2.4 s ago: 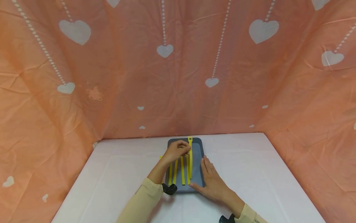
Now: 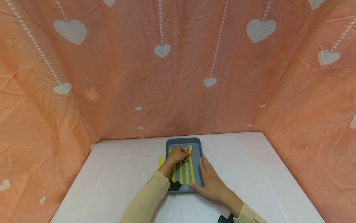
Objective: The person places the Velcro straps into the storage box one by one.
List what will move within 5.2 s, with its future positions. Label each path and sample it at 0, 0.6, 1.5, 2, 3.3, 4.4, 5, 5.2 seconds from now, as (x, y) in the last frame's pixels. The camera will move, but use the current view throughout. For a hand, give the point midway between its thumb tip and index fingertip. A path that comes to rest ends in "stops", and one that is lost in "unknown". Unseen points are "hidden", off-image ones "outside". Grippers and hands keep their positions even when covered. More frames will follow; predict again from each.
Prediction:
left hand: (188, 156) (188, 156) (187, 155) (184, 151) (158, 159) (155, 165) stops

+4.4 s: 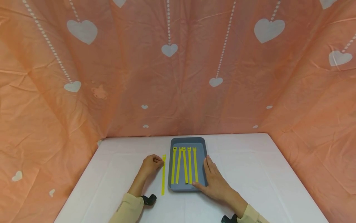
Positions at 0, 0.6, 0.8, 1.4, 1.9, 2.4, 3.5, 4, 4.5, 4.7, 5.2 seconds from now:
yellow Velcro strap: (164, 175) (163, 175) (163, 175) (160, 174) (156, 170) (156, 170) (154, 168) (153, 167) (155, 162) (157, 160) (160, 158)
left hand: (160, 163) (161, 164) (161, 164) (160, 164) (160, 163) (159, 164) (156, 161) (155, 158) (156, 154) (157, 153) (161, 150)

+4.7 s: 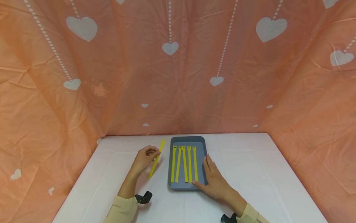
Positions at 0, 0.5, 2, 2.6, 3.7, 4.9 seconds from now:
yellow Velcro strap: (157, 159) (160, 157) (183, 155) (191, 155) (199, 160) (201, 163)
left hand: (157, 152) (161, 149) (181, 145) (188, 146) (196, 150) (198, 156)

